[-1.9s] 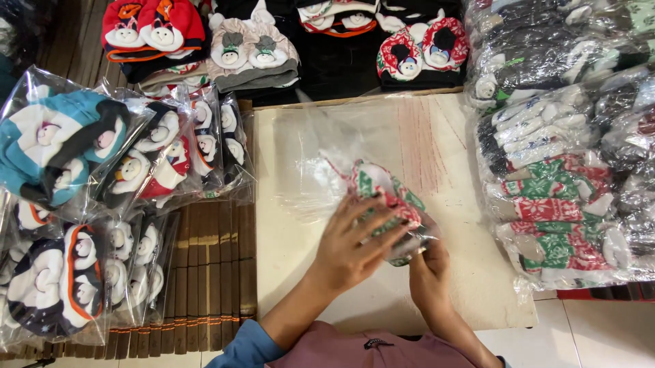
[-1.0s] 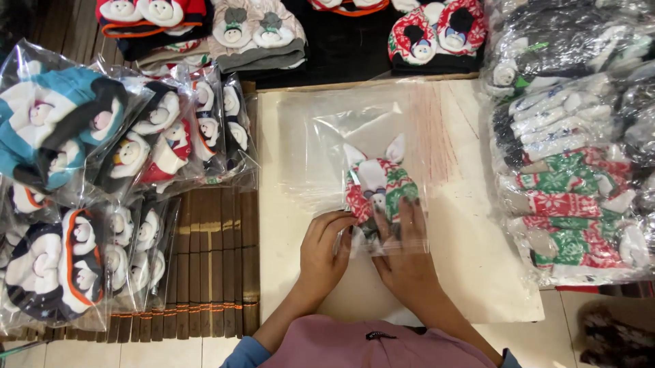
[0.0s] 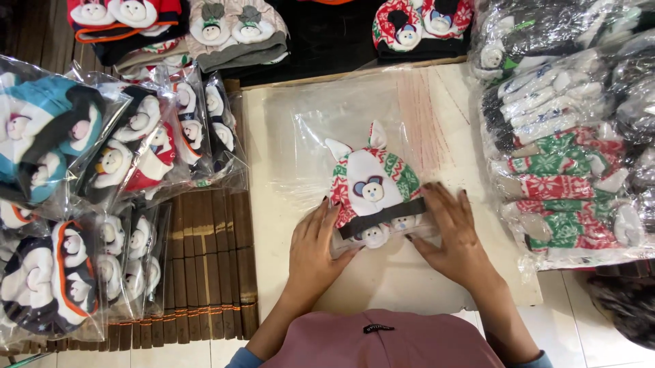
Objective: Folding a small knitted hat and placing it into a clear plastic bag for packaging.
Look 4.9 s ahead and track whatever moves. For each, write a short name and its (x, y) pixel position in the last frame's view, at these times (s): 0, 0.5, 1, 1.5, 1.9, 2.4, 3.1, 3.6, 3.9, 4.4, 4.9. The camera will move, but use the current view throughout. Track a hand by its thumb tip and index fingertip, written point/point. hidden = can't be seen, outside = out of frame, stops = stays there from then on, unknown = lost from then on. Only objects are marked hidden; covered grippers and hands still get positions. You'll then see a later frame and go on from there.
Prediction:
red and green patterned hat with booties: (375, 192) (374, 192) (372, 153) (378, 170) (378, 170) (374, 171) (373, 165) (376, 169) (376, 167) (375, 161) (378, 183)
clear plastic bag: (370, 176) (372, 177) (372, 144) (379, 180) (379, 180) (373, 184) (375, 181) (378, 185) (378, 180) (375, 161) (378, 180)
left hand: (357, 247)/(338, 204) (344, 237)/(339, 211) (323, 162)/(328, 138) (348, 258)/(351, 232) (332, 194)/(344, 168) (368, 182)/(359, 147) (365, 180)/(348, 140) (330, 224)/(328, 214) (332, 223)/(333, 218) (319, 201)/(317, 192) (327, 222)/(322, 212)
right hand: (412, 233)/(421, 188) (416, 239)/(413, 206) (427, 147)/(417, 132) (436, 238)/(427, 220) (471, 210)/(462, 173) (370, 178)/(379, 139) (384, 176)/(393, 133) (439, 206)/(434, 207) (443, 206)/(439, 201) (444, 192)/(439, 189) (431, 209)/(432, 221)

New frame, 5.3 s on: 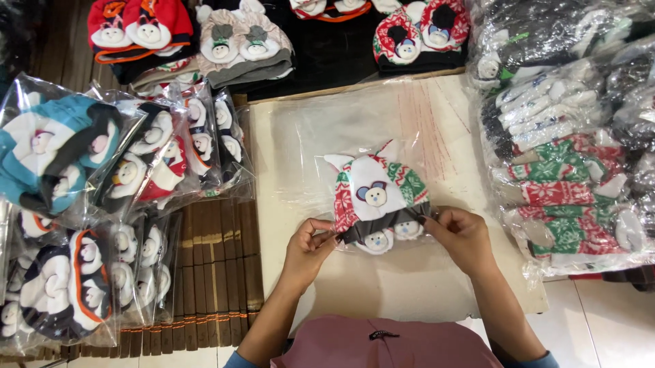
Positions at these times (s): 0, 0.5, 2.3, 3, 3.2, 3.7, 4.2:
red and green patterned hat with booties: (379, 199) (376, 211) outside stops
clear plastic bag: (379, 196) (377, 210) outside stops
pale pink snowman bootie: (257, 44) (257, 44) (257, 44) (257, 44) (257, 44) (257, 44) (258, 29)
left hand: (338, 240)/(332, 228) (327, 234)/(328, 224) (51, 303)/outside (360, 220)/(364, 196) (354, 212)/(358, 191) stops
right hand: (426, 224)/(441, 237) (424, 242)/(424, 208) (413, 236)/(402, 226) (388, 234)/(380, 226) (389, 230)/(379, 222) (291, 92)/(283, 62) (247, 59)/(237, 46)

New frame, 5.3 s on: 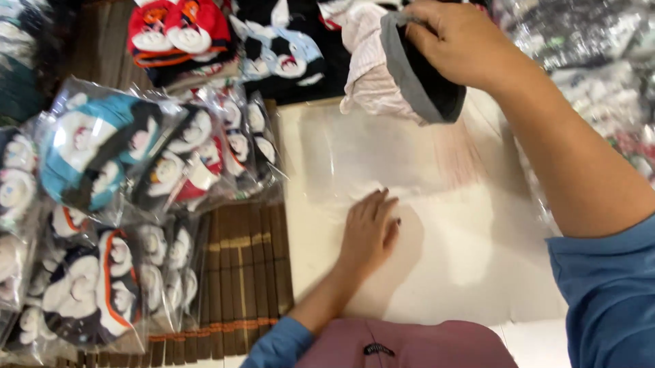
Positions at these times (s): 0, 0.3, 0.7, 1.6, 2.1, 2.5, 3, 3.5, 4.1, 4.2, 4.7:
pale pink hat with grey brim: (399, 66) (403, 155) (409, 169) (405, 168) (396, 176) (409, 173) stops
pale pink snowman bootie: (389, 117) (421, 145) (428, 162) (426, 165) (440, 178) (398, 204) (394, 213) (394, 215) (394, 213) (394, 210) (395, 218)
pale pink snowman bootie: (352, 124) (390, 158) (382, 171) stops
left hand: (395, 223)/(396, 200) (397, 217)/(391, 194) (384, 206)/(378, 195) (383, 200)/(379, 192) (374, 195)/(372, 196) (377, 196)/(376, 195) (383, 201)/(381, 198) (390, 208)/(385, 203) (379, 197)/(378, 192) (378, 198)/(379, 191) (374, 208)/(376, 197)
right hand: (408, 31)/(400, 32) (416, 189)/(411, 157) (422, 188)/(426, 167) (430, 181)/(433, 168) (433, 204)/(441, 196) (391, 221)/(390, 213) (388, 218)/(390, 205) (382, 224)/(392, 213) (395, 221)/(395, 210) (401, 214)/(399, 207) (395, 227)/(400, 219)

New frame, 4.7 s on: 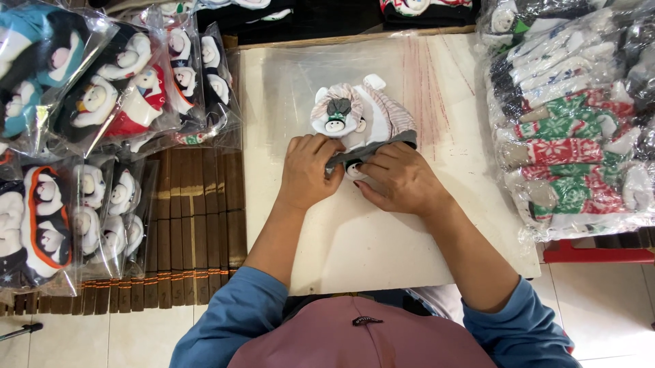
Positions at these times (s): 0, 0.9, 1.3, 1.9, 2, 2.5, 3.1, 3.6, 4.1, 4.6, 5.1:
right hand: (358, 181)/(363, 172) (366, 164)/(370, 156) (365, 176)/(370, 166) (359, 178)/(361, 171) (358, 178)/(361, 172) (378, 165)/(375, 156) (375, 168)/(375, 168) (375, 151)/(380, 146) (371, 149)/(378, 152) (374, 155)/(381, 156) (366, 158)/(362, 158)

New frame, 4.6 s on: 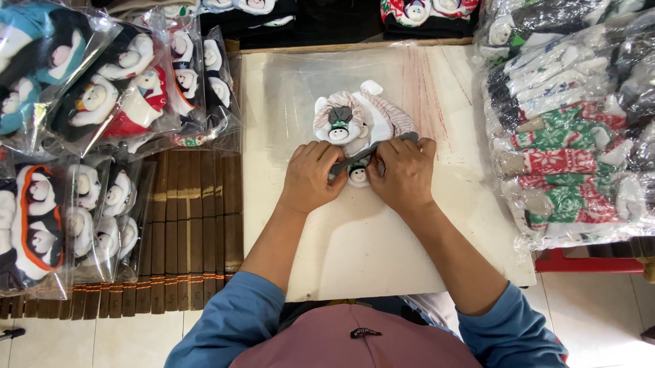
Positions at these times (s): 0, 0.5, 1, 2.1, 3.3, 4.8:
pale pink snowman bootie: (339, 120) (339, 120) (339, 120) (339, 120) (339, 120) (368, 94)
left hand: (348, 167)/(339, 161) (342, 162)/(338, 153) (341, 157)/(337, 150) (348, 164)/(352, 147) (348, 165)/(349, 148) (311, 145)/(327, 142)
right hand: (374, 161)/(381, 161) (367, 164)/(363, 163) (362, 170)/(356, 155) (343, 157)/(362, 166) (385, 168)/(383, 158) (393, 113)/(385, 111)

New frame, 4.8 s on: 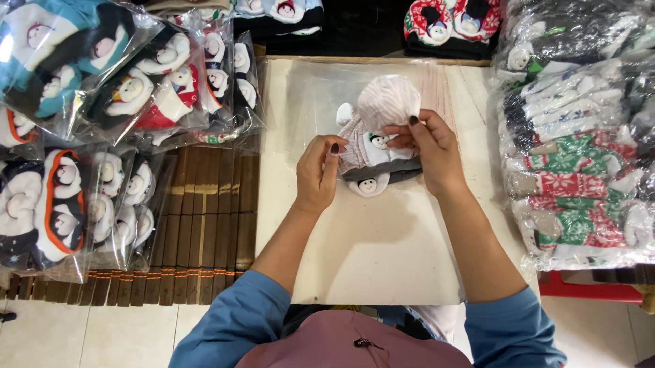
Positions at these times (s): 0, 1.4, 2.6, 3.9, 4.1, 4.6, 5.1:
pale pink hat with grey brim: (377, 148) (377, 148) (394, 134) (397, 131) (395, 129) (385, 132) (390, 135)
pale pink snowman bootie: (389, 102) (383, 172) (497, 108) (409, 147) (405, 151) (406, 163) (415, 165)
left hand: (334, 147)/(348, 145) (372, 165)/(375, 160) (400, 163)/(396, 152) (402, 133)/(400, 128) (408, 142)/(407, 136) (364, 168)/(370, 146) (364, 173)/(365, 147)
right hand: (412, 123)/(404, 119) (392, 146)/(389, 146) (499, 109)/(505, 109) (396, 160)/(390, 143) (397, 166)/(394, 143) (405, 160)/(399, 158) (431, 178)/(428, 169)

